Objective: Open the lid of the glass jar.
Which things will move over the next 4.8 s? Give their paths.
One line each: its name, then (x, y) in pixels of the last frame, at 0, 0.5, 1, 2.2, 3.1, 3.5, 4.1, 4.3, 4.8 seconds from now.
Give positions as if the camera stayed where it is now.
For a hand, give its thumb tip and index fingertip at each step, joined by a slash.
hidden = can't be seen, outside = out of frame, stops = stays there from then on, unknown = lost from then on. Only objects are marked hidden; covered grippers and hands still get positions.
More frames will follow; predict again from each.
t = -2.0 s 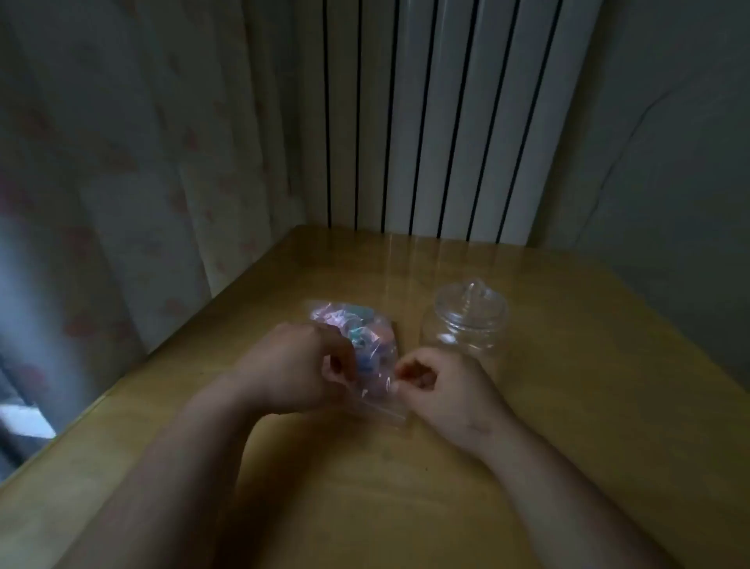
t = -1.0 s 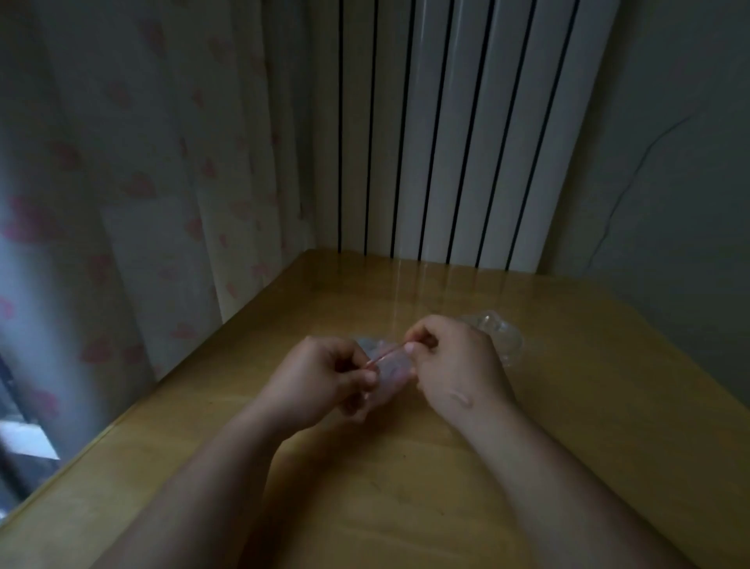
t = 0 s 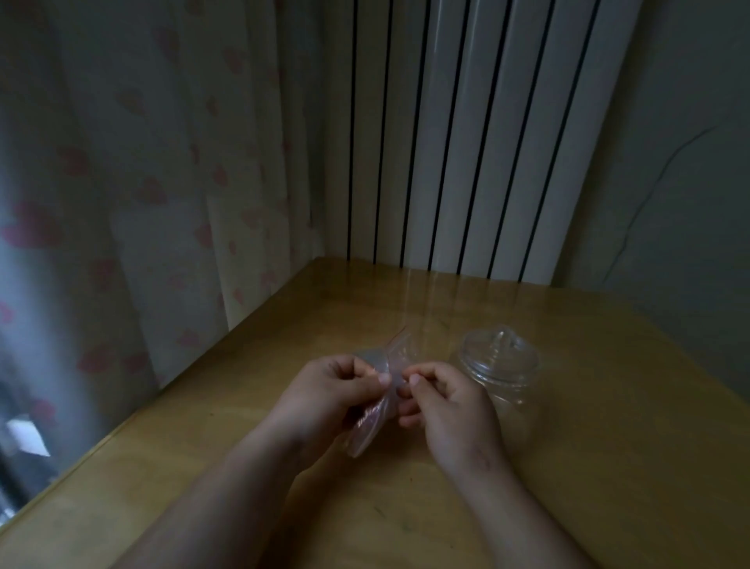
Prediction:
clear plastic zip bag: (381, 393) (384, 392) (384, 402) (387, 401) (388, 392) (385, 386) (384, 378) (379, 377) (362, 386)
clear jar lid with knob: (499, 352) (499, 352) (499, 352) (499, 352) (499, 352) (499, 352) (508, 348) (519, 358) (510, 357)
clear glass jar: (499, 397) (499, 397) (499, 397) (499, 397) (499, 397) (499, 397) (499, 397) (538, 424) (532, 419)
left hand: (390, 382)/(382, 385) (378, 390)/(391, 394) (384, 397)/(386, 396) (385, 389)/(388, 394) (377, 391)/(379, 375) (379, 366)/(371, 345) (409, 397)/(399, 395) (412, 412)/(403, 372) (514, 433)/(463, 341)
right hand: (411, 376)/(397, 376) (399, 375)/(390, 386) (396, 384)/(393, 395) (402, 384)/(407, 408) (414, 381)/(434, 352) (415, 376)/(428, 370) (480, 351)/(484, 362) (516, 337)/(523, 350) (501, 334)/(513, 328)

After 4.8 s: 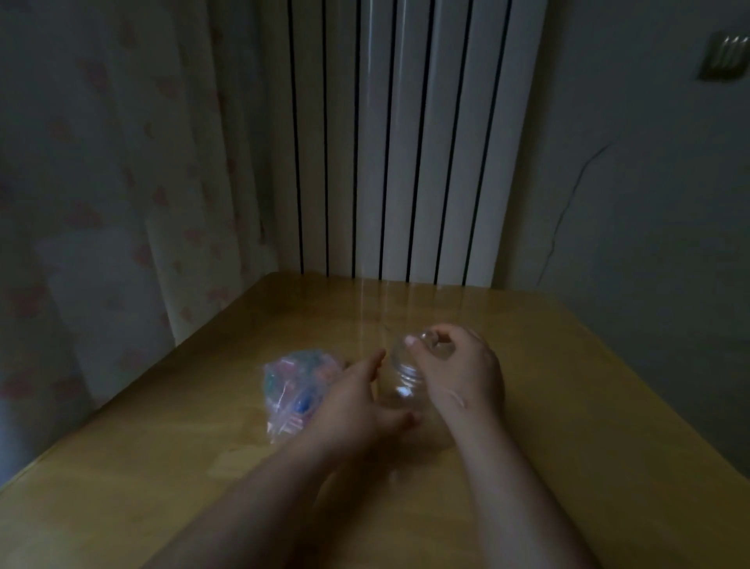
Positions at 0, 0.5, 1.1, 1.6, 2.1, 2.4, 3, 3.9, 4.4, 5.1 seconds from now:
clear jar lid with knob: (424, 352) (403, 355) stops
clear glass jar: (418, 401) (394, 399) stops
left hand: (426, 420)/(387, 342) (429, 428)/(396, 355) (414, 438)/(389, 357) stops
right hand: (413, 332)/(428, 326) (384, 338)/(404, 333) (383, 343)/(400, 332) (383, 343)/(405, 332) (388, 341)/(404, 332) (392, 338)/(404, 325) (397, 338)/(410, 320) (393, 341)/(406, 320) (389, 338)/(402, 317) (387, 342)/(403, 325)

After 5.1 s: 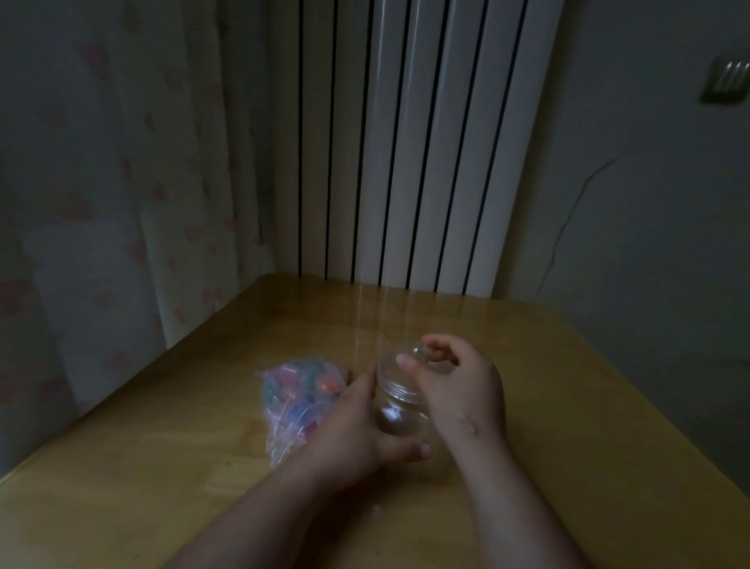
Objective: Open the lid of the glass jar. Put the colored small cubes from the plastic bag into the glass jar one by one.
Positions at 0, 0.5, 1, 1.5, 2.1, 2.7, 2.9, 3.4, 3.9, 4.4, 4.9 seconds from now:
clear plastic zip bag: (300, 402) (300, 402) (300, 402) (300, 402) (300, 402) (300, 402) (300, 402) (307, 411) (304, 405) (305, 379) (321, 370)
clear jar lid with knob: (414, 368) (437, 348) (473, 363) (465, 413) (462, 415) stops
clear glass jar: (407, 418) (412, 415) (414, 411) (390, 417) stops
left hand: (427, 452)/(402, 369) (431, 446)/(384, 348) (430, 437)/(384, 348) (437, 409)/(361, 331) (353, 328)/(338, 302) (288, 358)/(302, 348) (275, 357)/(295, 357) (283, 392)/(310, 359) (289, 396)/(308, 362) (288, 389)/(290, 346) (284, 361)/(280, 348)
right hand: (399, 354)/(416, 336) (446, 331)/(459, 314) (485, 351)/(496, 342) (466, 392)/(470, 376) (431, 344)/(428, 339) (356, 371)/(348, 343) (358, 373)/(352, 356) (360, 381)/(348, 373) (297, 439)/(286, 426) (297, 394)/(301, 398) (377, 331)/(365, 339)

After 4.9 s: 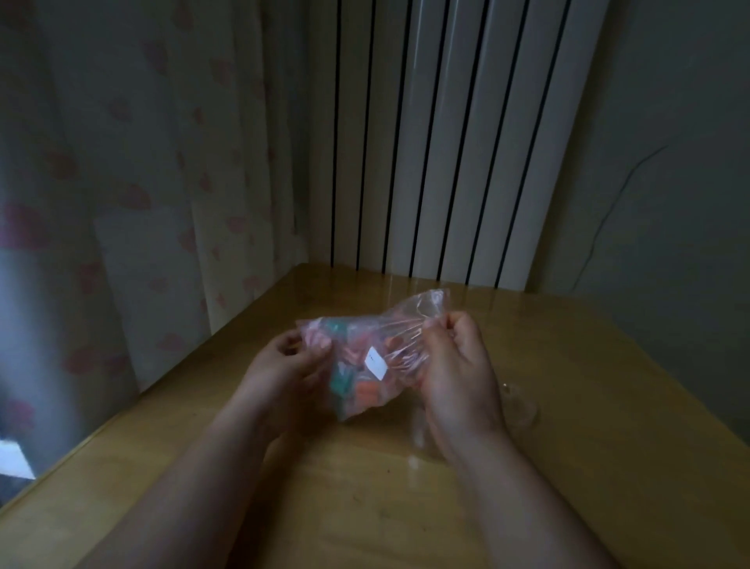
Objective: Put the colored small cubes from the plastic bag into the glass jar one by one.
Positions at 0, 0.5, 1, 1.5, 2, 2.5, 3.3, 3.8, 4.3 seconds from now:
clear plastic zip bag: (370, 355) (374, 373) (365, 372) (365, 364) (354, 351) (363, 357) (361, 356) (354, 344) (357, 344)
light pink small cube: hidden hidden hidden hidden (466, 332) hidden hidden (470, 421) (470, 421)
bright pink small cube: hidden hidden hidden hidden hidden hidden (396, 367) (476, 322) hidden
orange small cube: (368, 392) (368, 397) (355, 399) (355, 386) (349, 372) (358, 380) (352, 369) (343, 359) (345, 360)
left hand: (332, 346)/(324, 334) (367, 367)/(379, 353) (360, 373)/(370, 343) (355, 358)/(361, 341) (340, 349)/(345, 329) (350, 351)/(358, 332) (344, 346)/(355, 327) (330, 339)/(338, 320) (333, 340)/(346, 322)
right hand: (427, 318)/(416, 326) (438, 305)/(412, 304) (388, 353)/(371, 350) (409, 338)/(413, 332) (464, 322)/(476, 327) (416, 343)/(399, 332) (396, 364)/(379, 345) (470, 311)/(482, 305) (457, 334)/(450, 324)

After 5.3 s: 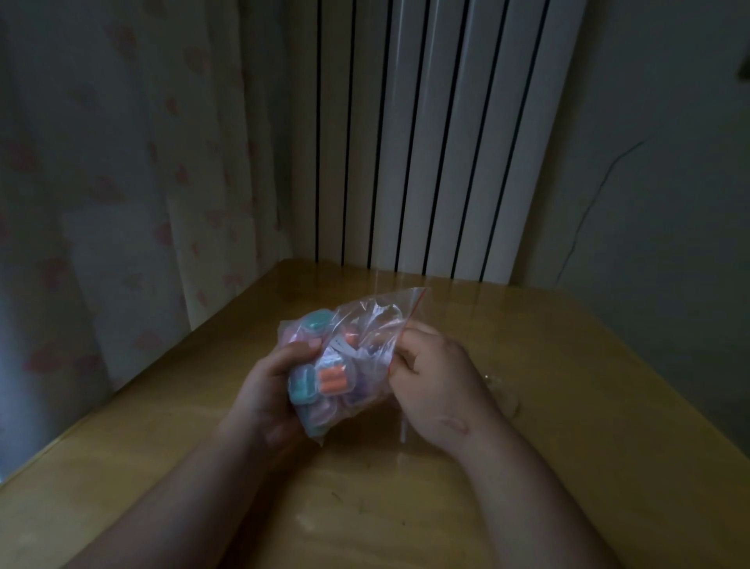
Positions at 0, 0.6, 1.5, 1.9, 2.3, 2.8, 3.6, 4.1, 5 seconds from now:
clear plastic zip bag: (346, 360) (349, 363) (336, 347) (342, 355) (344, 361) (322, 338) (338, 353) (342, 357) (339, 362)
blue small cube: hidden hidden hidden hidden (368, 362) (442, 319) (428, 434) stops
orange small cube: (334, 378) (334, 384) (329, 365) (331, 373) (325, 382) (313, 351) (331, 372) (328, 375) (320, 380)
left hand: (332, 366)/(346, 321) (333, 363)/(355, 336) (317, 342)/(341, 319) (331, 343)/(345, 318) (328, 361)/(353, 338) (301, 334)/(311, 316) (327, 343)/(341, 320) (331, 351)/(340, 317) (318, 369)/(348, 332)
right hand: (386, 345)/(364, 349) (393, 340)/(378, 344) (408, 328)/(389, 314) (381, 351)/(377, 362) (367, 363)/(366, 335) (435, 320)/(448, 308) (388, 340)/(368, 347) (362, 354)/(345, 348) (355, 367)/(345, 342)

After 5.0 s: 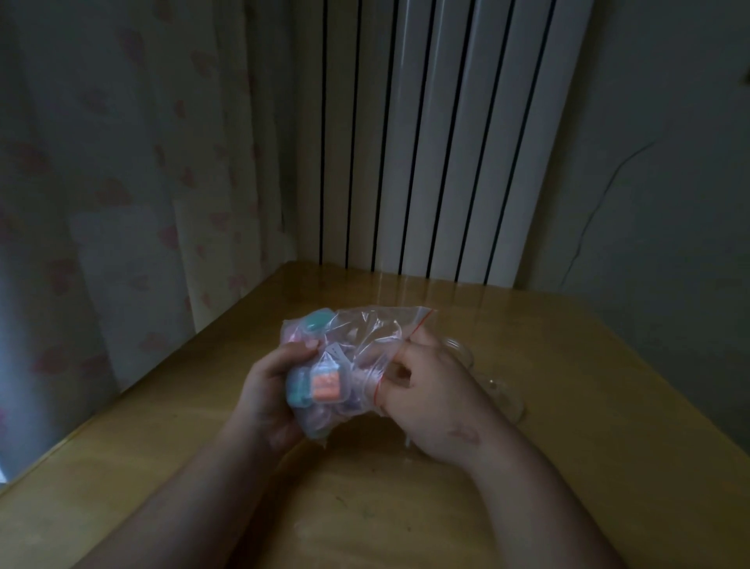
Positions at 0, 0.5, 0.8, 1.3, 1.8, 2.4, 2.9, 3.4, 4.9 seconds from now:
clear plastic zip bag: (346, 366) (344, 359) (331, 339) (334, 340) (348, 358) (347, 363) (349, 363) (346, 352) (340, 359)
orange small cube: hidden (393, 354) (442, 315) (434, 399) hidden hidden hidden hidden hidden
purple small cube: hidden (356, 387) (345, 366) (348, 371) (360, 383) (363, 384) (373, 371) (391, 350) hidden
orange small cube: (326, 385) (324, 379) (318, 356) (321, 360) (333, 380) (330, 386) (330, 383) (338, 379) (342, 383)
left hand: (325, 373)/(354, 337) (326, 352)/(349, 325) (308, 337)/(320, 314) (310, 337)/(326, 319) (328, 352)/(347, 328) (333, 353)/(343, 323) (330, 348)/(342, 321) (321, 343)/(335, 319) (327, 343)/(334, 321)
right hand: (361, 371)/(351, 346) (385, 345)/(373, 346) (447, 325)/(432, 319) (460, 322)/(457, 309) (379, 355)/(375, 373) (362, 375)/(362, 367) (342, 376)/(347, 368) (394, 335)/(396, 313) (335, 377)/(345, 348)

